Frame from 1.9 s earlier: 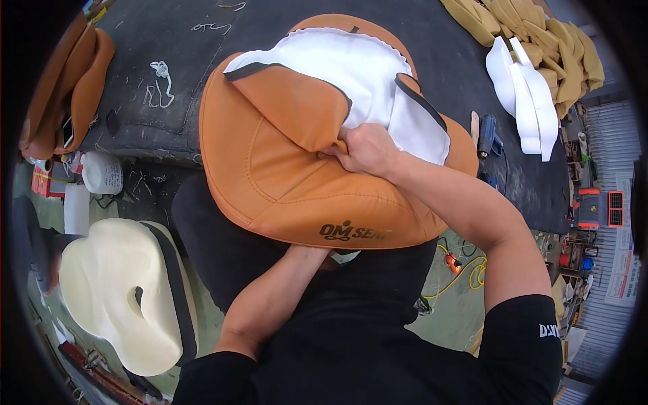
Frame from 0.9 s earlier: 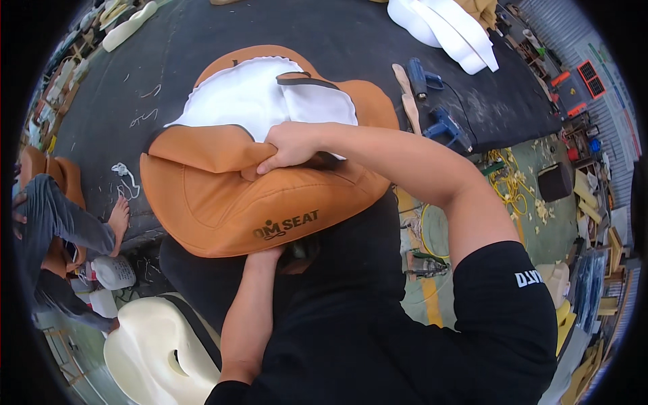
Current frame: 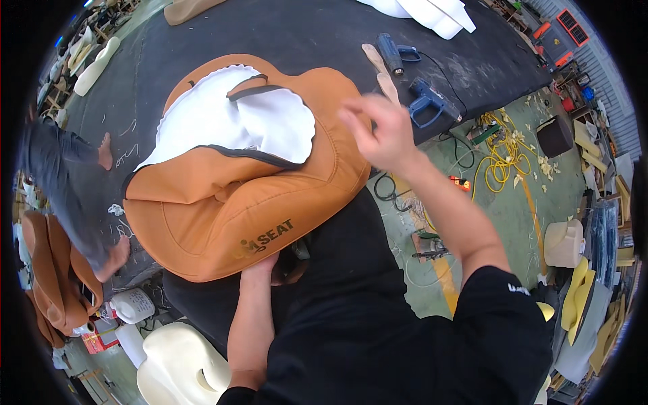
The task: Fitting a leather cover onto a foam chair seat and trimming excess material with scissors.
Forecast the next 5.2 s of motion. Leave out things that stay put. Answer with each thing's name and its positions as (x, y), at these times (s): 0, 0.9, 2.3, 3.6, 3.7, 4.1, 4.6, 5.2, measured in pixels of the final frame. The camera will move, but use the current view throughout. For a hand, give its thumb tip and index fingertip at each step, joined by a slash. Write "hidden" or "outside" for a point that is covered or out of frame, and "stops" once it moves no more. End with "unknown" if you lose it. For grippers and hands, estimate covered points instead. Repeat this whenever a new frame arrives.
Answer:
foam seat with tan leather cover: (246, 167) (239, 160) (211, 82) (228, 140) stops
large black-handled scissors: hidden (391, 112) (391, 112) (391, 112) (391, 112) (388, 105) (385, 98) (320, 103)
left hand: (243, 219)/(255, 204) (201, 208)/(215, 177) (247, 167)/(193, 141) (192, 175)/(174, 160) (207, 188)/(187, 170) (241, 184)/(217, 161) (251, 200)/(267, 165) (226, 176)/(208, 158)
right hand: (344, 121)/(346, 108) (266, 254)/(237, 198) unknown

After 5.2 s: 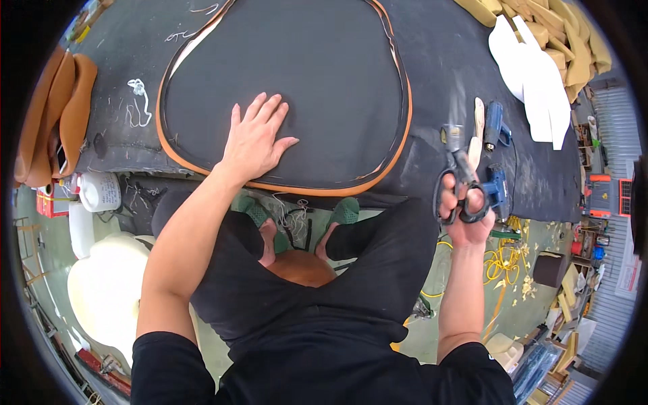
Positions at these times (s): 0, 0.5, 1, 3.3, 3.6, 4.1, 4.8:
large black-handled scissors: (458, 164) (342, 162) (336, 170) (322, 65) (299, 56) (271, 41) (253, 41)
right hand: (477, 194)/(460, 154) (354, 202)/(354, 163) (353, 192)/(349, 171) (353, 55)/(332, 60) (331, 34)/(312, 48) (297, 19)/(278, 31) (273, 22)/(261, 37)

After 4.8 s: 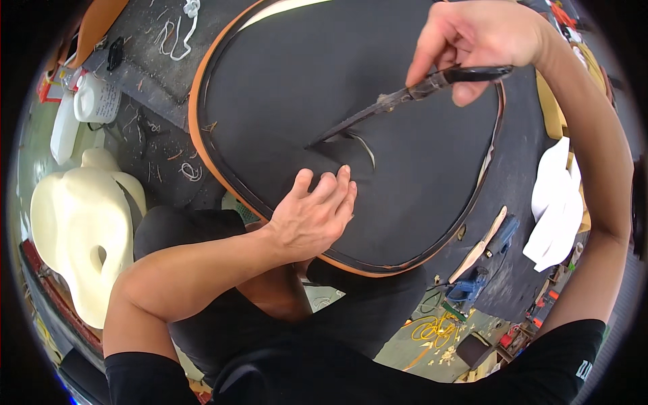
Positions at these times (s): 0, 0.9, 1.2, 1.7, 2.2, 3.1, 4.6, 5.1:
large black-handled scissors: (410, 93) (417, 108) (545, 166) (483, 198) (457, 150) (452, 150) (450, 160) (455, 183)
small black fabric cutout: hidden hidden (358, 145) (363, 157) (366, 163) (365, 166) (362, 171) (359, 171)
left hand: (344, 213)/(348, 185) (349, 208)/(356, 184) (348, 168)/(355, 148) (356, 161)/(352, 159) (353, 165)/(349, 165) (351, 163)/(348, 162) (349, 162)/(345, 161) (351, 159)/(347, 156)
right hand: (460, 107)/(417, 89) (467, 140)/(431, 100) (570, 230)/(558, 176) (530, 240)/(514, 195) (531, 170)/(481, 129) (519, 161)/(485, 137) (514, 177)/(480, 140) (509, 210)/(478, 171)

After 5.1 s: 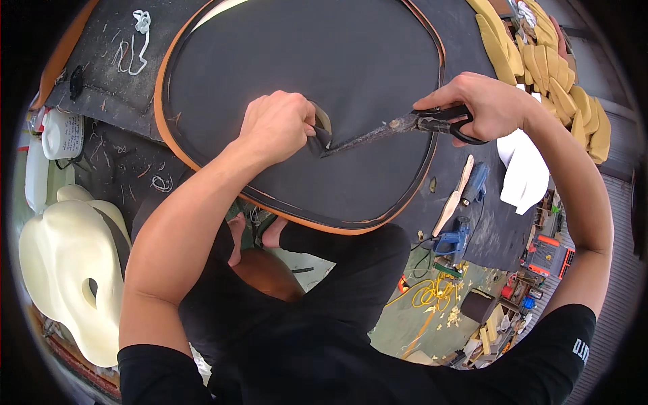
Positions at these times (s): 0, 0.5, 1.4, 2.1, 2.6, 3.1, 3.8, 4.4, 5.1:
large black-handled scissors: (407, 124) (407, 143) (374, 192) (367, 187) (361, 190) (359, 192) (355, 187) stops
small black fabric cutout: (317, 136) (316, 136) (311, 129) (310, 128) (303, 126) (302, 134) (298, 124) stops
left hand: (307, 126)/(303, 124) (305, 124)/(302, 123) (304, 125)/(302, 118) (304, 123)/(303, 115) (298, 122)/(297, 114) (290, 126)/(293, 120) (290, 120)/(290, 110) stops
right hand: (465, 136)/(426, 109) (457, 164)/(421, 133) (393, 235)/(395, 196) (386, 226)/(386, 190) (376, 227)/(379, 193) (377, 231)/(379, 196) (371, 226)/(374, 190) (366, 230)/(374, 196) (362, 222)/(371, 188)

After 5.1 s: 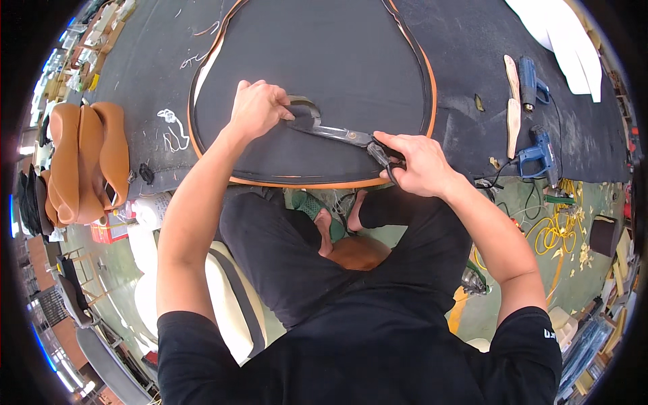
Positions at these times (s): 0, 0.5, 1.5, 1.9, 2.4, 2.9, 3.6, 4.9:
foam seat with tan leather cover: (314, 88) (314, 88) (314, 88) (314, 88) (314, 88) (314, 88) (314, 88) (302, 78)
large black-handled scissors: (359, 139) (339, 125) (331, 135) (320, 159) (462, 157) (465, 165) (498, 132) (502, 133)
left hand: (288, 115)/(283, 109) (289, 113)/(282, 105) (291, 112)/(285, 102) (296, 108)/(288, 99) (194, 222)/(187, 217) (328, 160)/(293, 121) (260, 171)/(248, 164) (242, 175)/(238, 178)
right hand: (391, 167)/(380, 132) (368, 151)/(353, 120) (365, 164)/(353, 130) (344, 191)/(342, 158) (452, 196)/(471, 174) (454, 193)/(469, 181) (493, 147)/(502, 140) (302, 190)/(277, 150)

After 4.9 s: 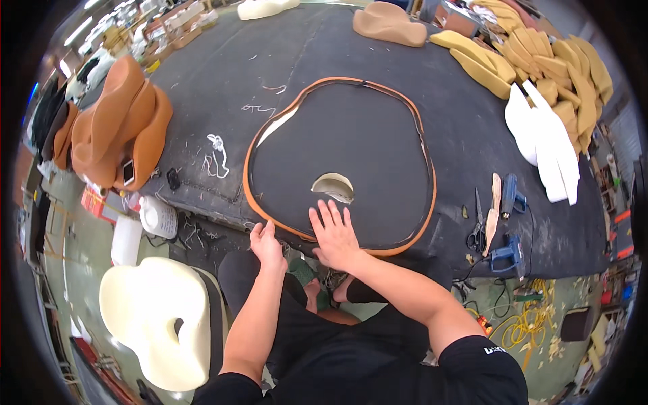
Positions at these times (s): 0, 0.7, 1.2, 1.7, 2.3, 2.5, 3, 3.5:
foam seat with tan leather cover: (342, 165) (337, 153) (410, 153) (393, 204) (343, 192) (344, 194) (346, 183) (368, 131)
left hand: (270, 222)/(262, 224) (252, 212)/(253, 214) (261, 217)/(268, 225) (291, 202)/(308, 198) (310, 231)/(330, 223) (310, 228)/(331, 219) (311, 210)/(336, 204) (336, 188)/(346, 171)
right hand: (318, 250)/(313, 211) (312, 197)/(313, 135) (513, 136)/(498, 124) (468, 255)/(450, 239) (366, 302)/(370, 295) (367, 233)/(379, 213) (338, 185)/(352, 171) (402, 76)/(421, 64)

